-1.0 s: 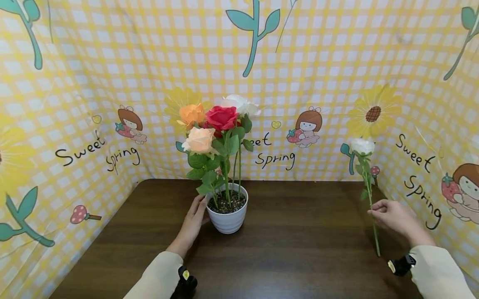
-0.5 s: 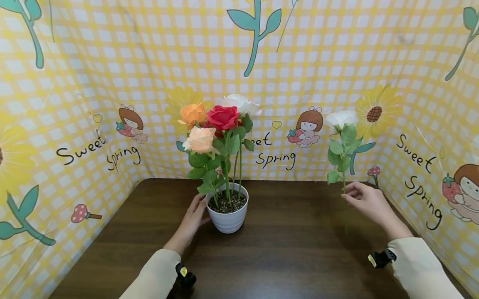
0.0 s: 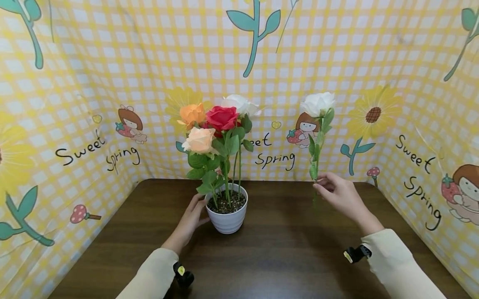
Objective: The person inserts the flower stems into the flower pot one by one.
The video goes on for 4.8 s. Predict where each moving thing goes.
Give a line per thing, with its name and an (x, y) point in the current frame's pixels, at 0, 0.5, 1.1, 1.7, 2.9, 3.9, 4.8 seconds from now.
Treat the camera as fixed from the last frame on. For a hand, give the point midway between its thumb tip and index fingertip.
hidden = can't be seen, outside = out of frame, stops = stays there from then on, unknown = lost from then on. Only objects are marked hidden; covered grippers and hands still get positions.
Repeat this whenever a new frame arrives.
white rose with leafy stem: (317, 149) (299, 137) (269, 135) (245, 138) (242, 148) (237, 151) (240, 151)
right hand: (305, 182) (279, 172) (249, 168) (232, 170) (231, 185) (228, 190) (228, 190)

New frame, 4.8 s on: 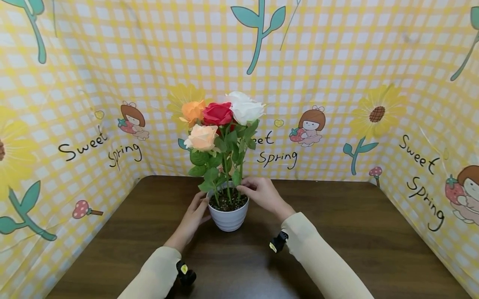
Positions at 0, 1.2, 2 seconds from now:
right hand: (230, 187) (240, 189) (270, 196)

